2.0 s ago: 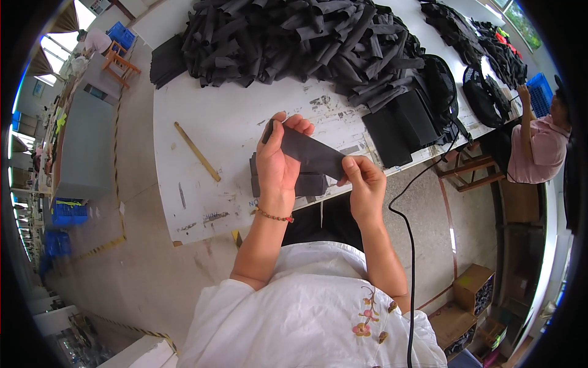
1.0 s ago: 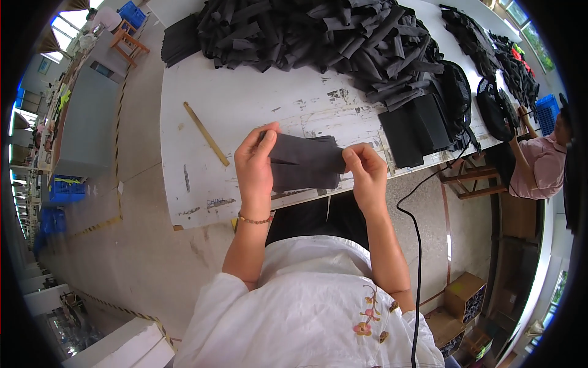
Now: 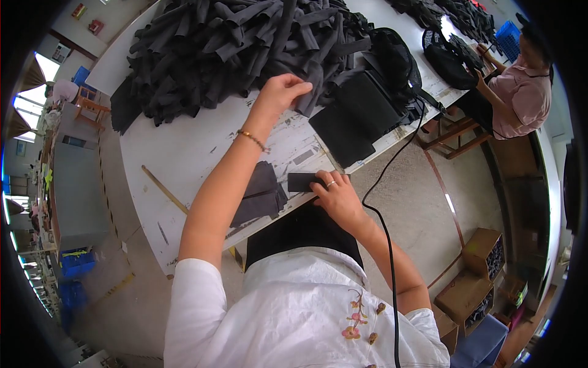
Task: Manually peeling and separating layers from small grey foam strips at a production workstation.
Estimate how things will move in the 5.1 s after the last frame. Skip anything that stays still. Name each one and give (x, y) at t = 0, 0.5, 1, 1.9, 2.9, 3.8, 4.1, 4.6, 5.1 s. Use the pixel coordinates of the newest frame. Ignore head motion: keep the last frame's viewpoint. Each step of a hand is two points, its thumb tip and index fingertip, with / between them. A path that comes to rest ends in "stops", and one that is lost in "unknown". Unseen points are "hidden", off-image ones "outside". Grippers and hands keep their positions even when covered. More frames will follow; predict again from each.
grey fabric sleeve: (310, 94) (231, 136) (241, 141) (235, 155) (225, 153) (248, 162) stops
black foam insert strip: (311, 182) (305, 153) (277, 166) (282, 179) (287, 177) hidden hidden hidden hidden
left hand: (309, 88)/(306, 88) (232, 131)/(235, 132) (245, 135)/(247, 132) (262, 150)/(273, 145) (237, 139)/(250, 142) (245, 141)/(255, 149) (257, 148)/(269, 162) (247, 151)/(268, 150) (248, 153)/(268, 152)
right hand: (319, 200)/(315, 184) (305, 172)/(313, 154) (288, 178)/(283, 159) (275, 184)/(276, 166) (302, 198)/(306, 195) (298, 192)/(300, 190) (292, 191)/(294, 189) (289, 186)/(294, 183) (288, 185)/(292, 182)

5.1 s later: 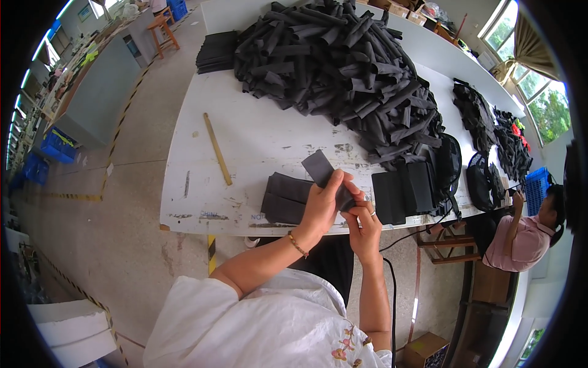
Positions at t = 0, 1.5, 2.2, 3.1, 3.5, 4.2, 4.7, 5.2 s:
grey fabric sleeve: (329, 179) (321, 183) (324, 175) (329, 173) (322, 172) (306, 196) stops
grey fabric sleeve: hidden hidden hidden hidden hidden hidden (385, 156) (358, 142)
black foam insert strip: hidden hidden hidden hidden hidden (383, 193) (342, 214) (342, 226)
left hand: (338, 170)/(349, 180) (309, 155)/(327, 150) (316, 173)/(318, 173) (327, 180)/(329, 189) (331, 200)/(330, 206) (320, 144)/(320, 141) (386, 151)/(381, 148) (356, 143)/(357, 144)
right hand: (345, 213)/(350, 212) (347, 214)/(355, 210) (356, 214)/(374, 191) (353, 203)/(349, 200) (351, 198)/(347, 195) (369, 197)/(379, 188) (333, 236)/(347, 220) (347, 242)/(349, 230)

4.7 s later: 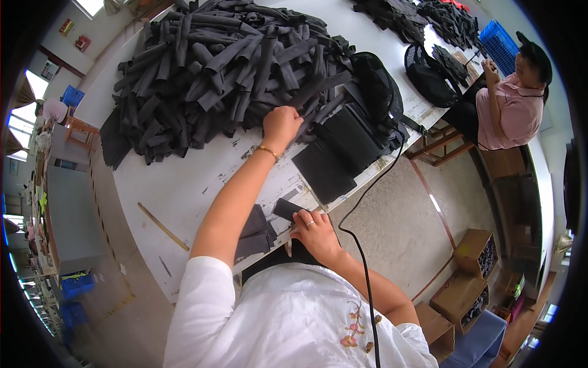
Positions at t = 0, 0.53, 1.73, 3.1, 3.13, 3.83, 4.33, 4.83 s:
grey fabric sleeve: (302, 124) (254, 144) (213, 179) (197, 198) (195, 198) (192, 196) (184, 202) (188, 210)
black foam insert strip: (290, 211) (297, 222) (246, 190) (248, 207) (245, 207) (232, 206) (233, 210) (228, 212)
left hand: (300, 119)/(293, 119) (252, 148)/(256, 145) (219, 179)/(224, 170) (225, 192)/(220, 175) (220, 190)/(224, 175) (209, 190)/(221, 180) (194, 194)/(209, 185) (199, 204)/(215, 193)
right hand: (295, 235)/(297, 214) (310, 232)/(304, 222) (260, 197)/(250, 183) (248, 211)/(237, 190) (245, 214)/(237, 193) (245, 214)/(235, 209) (250, 218)/(244, 214) (240, 218)/(237, 217)

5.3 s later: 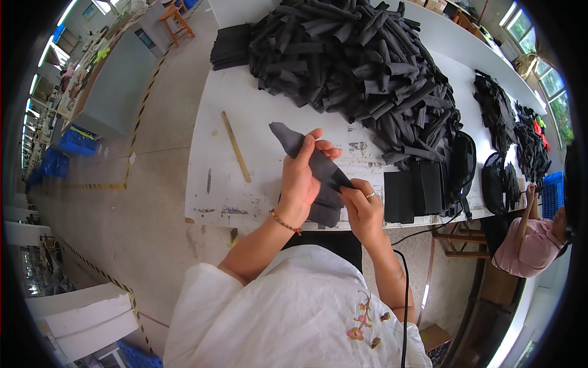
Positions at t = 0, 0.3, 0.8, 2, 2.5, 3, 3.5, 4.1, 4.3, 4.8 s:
grey fabric sleeve: (311, 156) (311, 155) (313, 157) (312, 161) (316, 165) (334, 185) (333, 189) (330, 187) (324, 177) (333, 165)
left hand: (310, 136)/(322, 134) (323, 152)/(336, 149) (326, 153)/(339, 153) (294, 142)/(298, 139) (300, 144)/(300, 139) (324, 161)/(326, 153) (326, 170)/(329, 167) (327, 166)/(329, 162) (318, 160)/(321, 157) (319, 162)/(316, 155)
right hand: (341, 195)/(344, 191) (336, 188)/(339, 186) (340, 191)/(342, 187) (341, 180)/(344, 178) (342, 185)/(344, 181) (343, 169)/(343, 168) (341, 166)/(341, 165) (335, 179)/(338, 175) (336, 184)/(336, 176) (341, 178)/(345, 177)

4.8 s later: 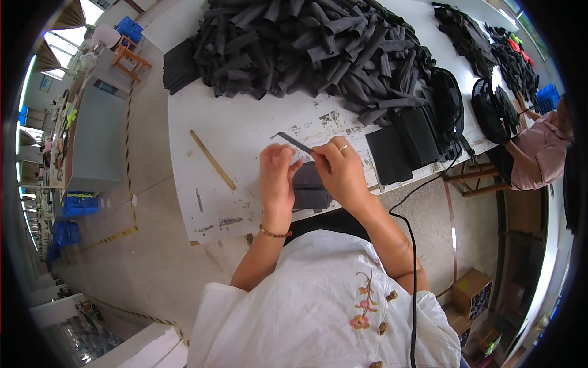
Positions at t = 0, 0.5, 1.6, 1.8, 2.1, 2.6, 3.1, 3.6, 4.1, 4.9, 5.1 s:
grey fabric sleeve: (301, 147) (315, 149) (318, 149) (320, 150) (324, 147) (329, 143) (326, 145) (327, 167) (301, 176) (311, 176) (311, 176)
grey fabric sleeve: hidden hidden hidden hidden hidden hidden hidden hidden hidden (373, 122) (360, 120)
left hand: (286, 149)/(285, 142) (301, 147)/(304, 149) (302, 150)/(307, 157) (310, 160)/(312, 164) (316, 163)/(317, 167) (317, 167)/(321, 176) (304, 169)/(309, 175) (297, 174)/(295, 185) (275, 169)/(269, 167) (372, 115)/(368, 116) (360, 116)/(357, 117)
right hand: (314, 158)/(318, 156) (327, 147)/(323, 147) (325, 153)/(321, 148) (325, 153)/(322, 149) (329, 150)/(325, 150) (334, 146)/(330, 147) (343, 142)/(347, 130) (346, 134)/(344, 139) (327, 165)/(332, 165) (348, 208)/(351, 190) (361, 205)/(356, 196)

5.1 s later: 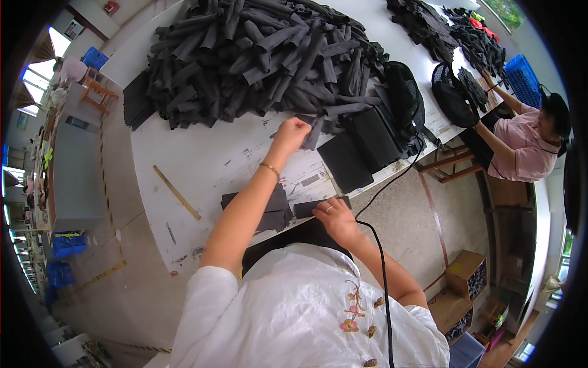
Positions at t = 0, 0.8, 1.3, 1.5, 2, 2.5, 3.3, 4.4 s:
grey fabric sleeve: (311, 132) (227, 158) (240, 162) (239, 163) (220, 165) (213, 168) (226, 173) (228, 174)
black foam insert strip: (314, 208) (278, 179) (269, 171) (272, 170) (269, 183) (263, 182) hidden hidden
left hand: (311, 128)/(309, 128) (230, 151)/(235, 150) (242, 154)/(247, 153) (245, 157)/(247, 151) (251, 161)/(261, 154) (229, 162)/(244, 155) (236, 160)/(250, 154) (226, 161)/(240, 150)
right hand: (324, 217)/(317, 209) (283, 190)/(280, 169) (282, 178)/(276, 165) (281, 178)/(275, 163) (277, 195)/(274, 182) (273, 191)/(274, 187) (270, 186)/(270, 184) (271, 194)/(271, 191)

